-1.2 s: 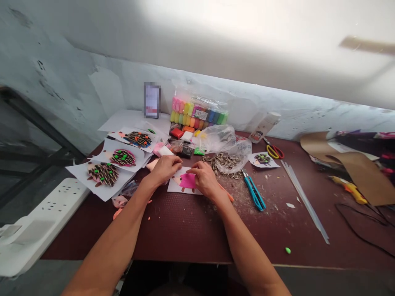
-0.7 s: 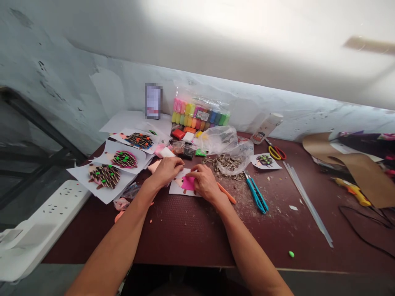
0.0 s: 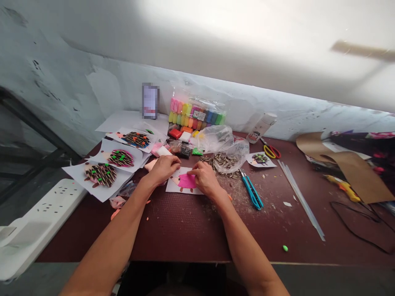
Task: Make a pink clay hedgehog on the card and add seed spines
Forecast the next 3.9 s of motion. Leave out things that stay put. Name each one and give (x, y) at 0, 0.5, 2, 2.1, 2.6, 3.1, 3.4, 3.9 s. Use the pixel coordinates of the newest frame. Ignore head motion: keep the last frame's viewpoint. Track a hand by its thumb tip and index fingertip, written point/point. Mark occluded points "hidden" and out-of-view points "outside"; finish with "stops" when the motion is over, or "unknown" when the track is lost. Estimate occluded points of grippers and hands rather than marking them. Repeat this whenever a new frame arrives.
sunflower seed: hidden hidden (185, 169) (185, 169) (182, 174) stops
right hand: (195, 173)/(186, 174) (197, 176)/(189, 177) (186, 168)/(184, 169) (187, 170)/(184, 170) (185, 174)/(182, 175) stops

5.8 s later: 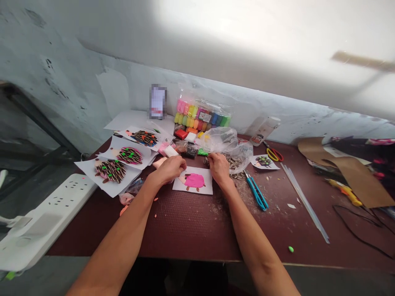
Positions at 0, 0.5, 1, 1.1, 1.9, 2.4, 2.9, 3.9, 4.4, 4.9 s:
left hand: (179, 168)/(184, 170) (179, 168)/(183, 169) (179, 168)/(183, 170) (179, 168)/(183, 170) (179, 168)/(184, 170) (179, 168)/(184, 170) (180, 168)/(184, 170) (184, 174)/(189, 175) stops
right hand: (209, 158)/(206, 159) (195, 173)/(192, 174) (192, 176)/(189, 177) (192, 176)/(188, 177) (191, 177)/(188, 179) (190, 176)/(188, 179) (203, 171)/(199, 173) (191, 178)/(190, 179) stops

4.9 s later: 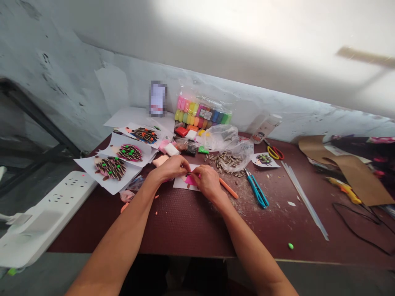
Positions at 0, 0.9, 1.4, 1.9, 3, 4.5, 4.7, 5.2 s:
right hand: (193, 173)/(192, 176) (191, 174)/(187, 174) (206, 165)/(203, 164) (204, 158)/(206, 159) (196, 169)/(191, 169) (193, 170)/(188, 172) (193, 169)/(188, 172) (198, 166)/(192, 165)

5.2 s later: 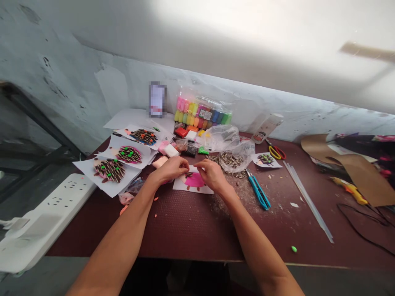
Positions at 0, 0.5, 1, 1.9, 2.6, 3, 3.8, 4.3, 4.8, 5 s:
sunflower seed: hidden hidden hidden hidden hidden hidden (205, 160) (201, 163) (203, 165) (193, 169)
left hand: (187, 171)/(188, 173) (184, 168)/(189, 168) (183, 166)/(187, 166) (184, 161)/(187, 163) stops
right hand: (198, 167)/(192, 166) (208, 158)/(205, 158) (209, 158)/(206, 158) (204, 161)/(198, 159) (201, 164)/(199, 165) (206, 164)/(205, 164) (205, 161)/(202, 160) (201, 163)/(201, 163) (206, 166)/(203, 166) (197, 169)/(194, 170)

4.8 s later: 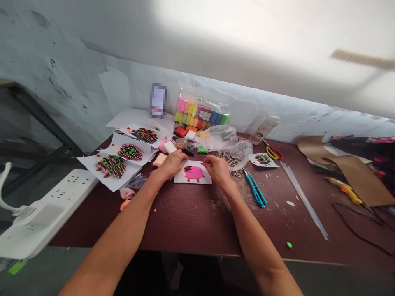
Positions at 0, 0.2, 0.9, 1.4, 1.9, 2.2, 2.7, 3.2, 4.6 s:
sunflower seed: (202, 164) (192, 167) (190, 169) (190, 169) (190, 169) (190, 169) (190, 169) hidden hidden
right hand: (205, 164)/(202, 164) (196, 167)/(193, 168) (192, 170)/(190, 172) (192, 170)/(191, 173) (192, 169)/(191, 173) (192, 170)/(191, 172) (197, 167)/(197, 168) (214, 161)/(211, 162) (194, 168)/(191, 169)

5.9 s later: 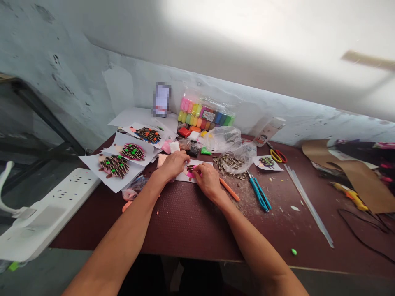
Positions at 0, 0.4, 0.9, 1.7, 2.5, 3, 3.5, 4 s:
sunflower seed: hidden hidden hidden hidden hidden (208, 158) (193, 168) (192, 170)
right hand: (194, 171)/(193, 172) (194, 171)/(192, 173) (192, 172)/(192, 173) (193, 170)/(193, 172) (216, 160)/(214, 161) (210, 159)/(205, 159) (194, 170)/(192, 173) (193, 171)/(192, 173)

